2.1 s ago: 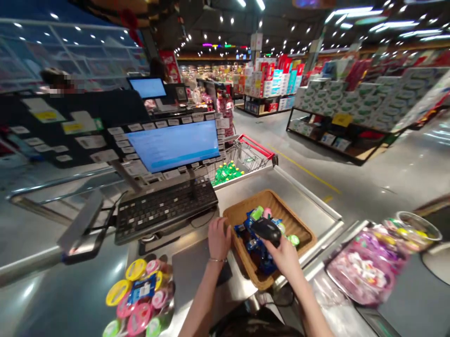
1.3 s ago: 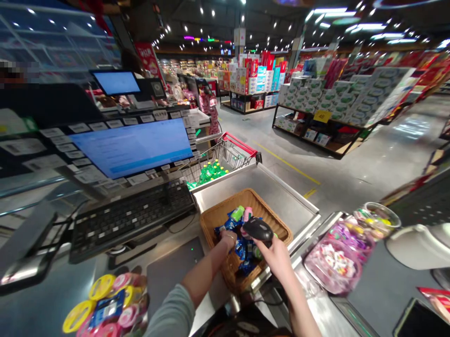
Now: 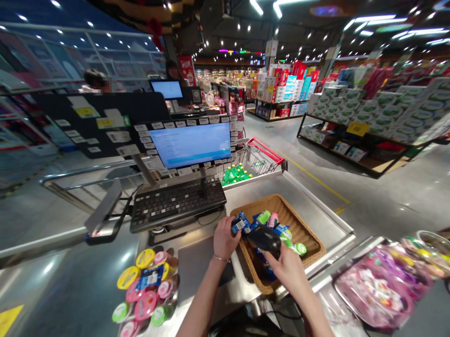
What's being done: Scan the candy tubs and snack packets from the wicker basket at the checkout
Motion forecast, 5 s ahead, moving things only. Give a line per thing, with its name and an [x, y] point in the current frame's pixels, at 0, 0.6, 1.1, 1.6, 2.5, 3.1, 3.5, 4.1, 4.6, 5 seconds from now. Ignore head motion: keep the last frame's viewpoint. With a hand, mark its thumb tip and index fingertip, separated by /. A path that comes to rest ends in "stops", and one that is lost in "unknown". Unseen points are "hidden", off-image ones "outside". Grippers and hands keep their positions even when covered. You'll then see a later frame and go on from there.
black handheld barcode scanner: [265, 239] [215, 251] [203, 256] [244, 237] [289, 224] [292, 225] [274, 234] [263, 234] [219, 247] [208, 254]
blue snack packet: [240, 224] [156, 265] [146, 289] [142, 288] stops
green candy tub: [264, 217] [264, 217] [264, 217] [264, 217] [265, 213] [261, 207] [251, 214] [237, 217] [190, 255] [179, 272]
left hand: [238, 230]/[236, 219] [156, 272]/[147, 269] [145, 295]/[132, 289] [210, 237]/[205, 227] [265, 220]/[263, 213] [256, 205]/[255, 210] [244, 212]/[244, 217] [235, 223]/[231, 218] [197, 262]/[186, 251] [173, 288]/[175, 265]
right hand: [266, 249]/[269, 249] [213, 261]/[218, 258] [201, 267]/[207, 261] [241, 246]/[245, 241] [288, 229]/[289, 231] [291, 232]/[294, 241] [275, 243]/[279, 247] [263, 242]/[266, 246] [219, 257]/[224, 254] [208, 263]/[214, 260]

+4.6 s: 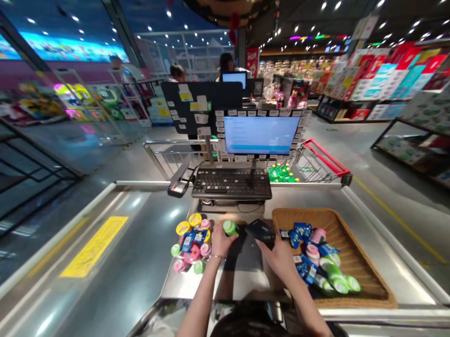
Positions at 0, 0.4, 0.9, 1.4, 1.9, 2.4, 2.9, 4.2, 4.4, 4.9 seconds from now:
black handheld barcode scanner: [261, 231] [249, 233] [279, 229] [341, 245] [347, 247] [346, 245] [311, 241] [251, 235] [250, 235] [294, 231]
green candy tub: [230, 227] [217, 237] stops
blue snack packet: hidden hidden hidden hidden [295, 224] [308, 221] [284, 216] [197, 237] [195, 237] [201, 236]
left hand: [236, 236]/[228, 223] [212, 247]/[216, 230] [257, 223]/[255, 213] [304, 233]/[303, 220] [301, 242]/[305, 227] [307, 219]/[302, 212] [276, 210]/[288, 214] [202, 244]/[198, 232] [202, 245]/[199, 233] [257, 223]/[257, 210]
right hand: [260, 240]/[263, 239] [248, 241]/[253, 240] [278, 237]/[281, 237] [338, 250]/[338, 258] [346, 252]/[344, 260] [342, 251]/[341, 259] [312, 251]/[313, 255] [250, 244]/[254, 241] [249, 243]/[253, 240] [292, 239]/[294, 239]

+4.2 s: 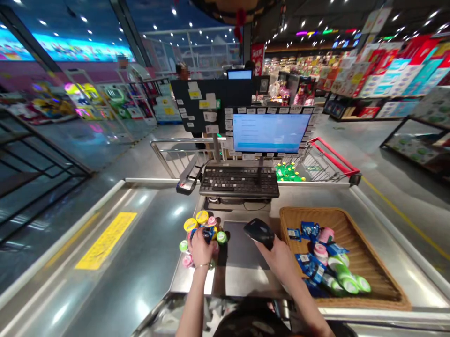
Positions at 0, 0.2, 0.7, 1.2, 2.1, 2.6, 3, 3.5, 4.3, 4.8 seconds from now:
black handheld barcode scanner: [259, 232] [258, 232] [303, 229] [365, 247] [365, 249] [331, 247] [322, 247] [284, 233] [277, 229] [350, 245]
blue snack packet: hidden hidden hidden hidden [304, 219] [295, 219] [292, 220] [238, 219] [204, 228] [204, 228]
left hand: [210, 240]/[206, 228] [210, 241]/[207, 229] [265, 220]/[265, 207] [315, 225]/[318, 215] [310, 225]/[311, 216] [301, 225]/[305, 215] [296, 226]/[298, 217] [241, 223]/[238, 217] [238, 224]/[230, 215] [313, 228]/[311, 217]
right hand: [259, 240]/[262, 238] [258, 239]/[262, 237] [301, 237]/[303, 237] [363, 252]/[360, 256] [362, 254]/[361, 258] [336, 259]/[335, 258] [325, 257]/[325, 255] [285, 243]/[294, 225] [276, 238]/[281, 229] [348, 253]/[349, 252]

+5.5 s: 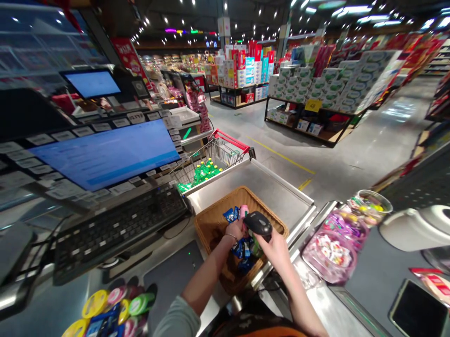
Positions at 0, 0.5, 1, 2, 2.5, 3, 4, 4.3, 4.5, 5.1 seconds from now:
black handheld barcode scanner: [258, 224] [240, 234] [208, 255] [196, 266] [187, 265] [190, 260] [260, 225] [261, 225] [254, 228] [212, 255]
pink candy tub: [243, 227] [210, 225] [184, 248] [178, 266] [123, 298] [126, 292] [135, 292] stops
green candy tub: hidden hidden hidden hidden hidden hidden hidden [247, 232] [224, 231] [172, 262]
left hand: [245, 233]/[245, 224] [207, 234]/[206, 226] [178, 267]/[182, 257] [172, 288]/[173, 281] [142, 291]/[138, 283] [141, 287]/[134, 281] unknown
right hand: [257, 232]/[260, 230] [238, 244]/[245, 248] [208, 269]/[215, 266] [193, 283]/[205, 279] [192, 278]/[196, 263] [189, 275]/[195, 273] [258, 236]/[259, 235] [260, 237]/[260, 235] [251, 240]/[252, 239] [211, 271]/[215, 269]

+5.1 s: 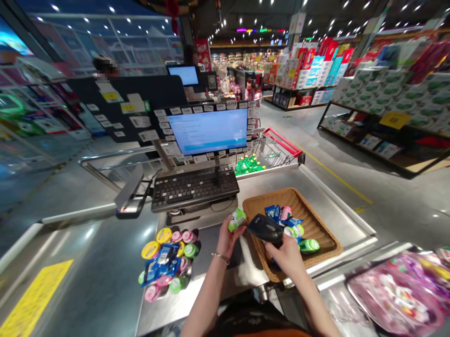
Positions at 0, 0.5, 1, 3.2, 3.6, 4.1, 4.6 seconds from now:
black handheld barcode scanner: [266, 229] [255, 232] [257, 230] [327, 229] [306, 227] [262, 234] [252, 235]
green candy tub: [237, 220] [229, 220] [229, 220] [194, 262] stops
green candy tub: hidden hidden hidden hidden [267, 220] [229, 225] [219, 233]
left hand: [231, 216]/[238, 216] [222, 216]/[232, 218] [223, 215]/[230, 216] unknown
right hand: [266, 241]/[266, 241] [258, 245]/[260, 248] [256, 240]/[260, 240] [323, 234]/[318, 236] [302, 235]/[300, 239] [262, 244]/[264, 245] [252, 246]/[255, 247]

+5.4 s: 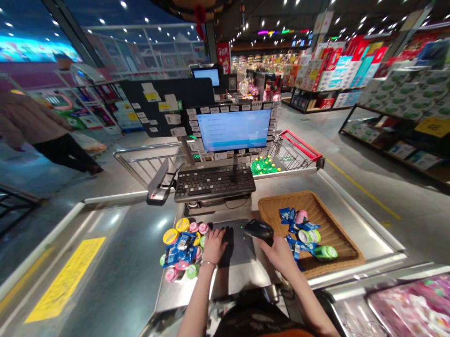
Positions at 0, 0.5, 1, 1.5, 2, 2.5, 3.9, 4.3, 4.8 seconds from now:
black handheld barcode scanner: [259, 230] [307, 225] [329, 228] [339, 233] [331, 233] [294, 228] [260, 231] [262, 231] [322, 232]
blue snack packet: hidden hidden [291, 238] [298, 238] [295, 210] [272, 209] [196, 237] [201, 238] [215, 236]
left hand: [224, 242]/[228, 230] [282, 224]/[285, 217] [288, 237]/[291, 226] [297, 249]/[299, 235] [294, 218]/[288, 211] [274, 215]/[266, 210] [204, 234]/[197, 237] [203, 235]/[196, 229] [295, 220]/[291, 212]
right hand: [259, 237]/[262, 237] [304, 230]/[305, 235] [328, 234]/[327, 238] [337, 237]/[336, 243] [330, 239]/[328, 244] [295, 236]/[295, 238] [259, 240]/[263, 248] [261, 238]/[264, 244] [319, 238]/[316, 243]

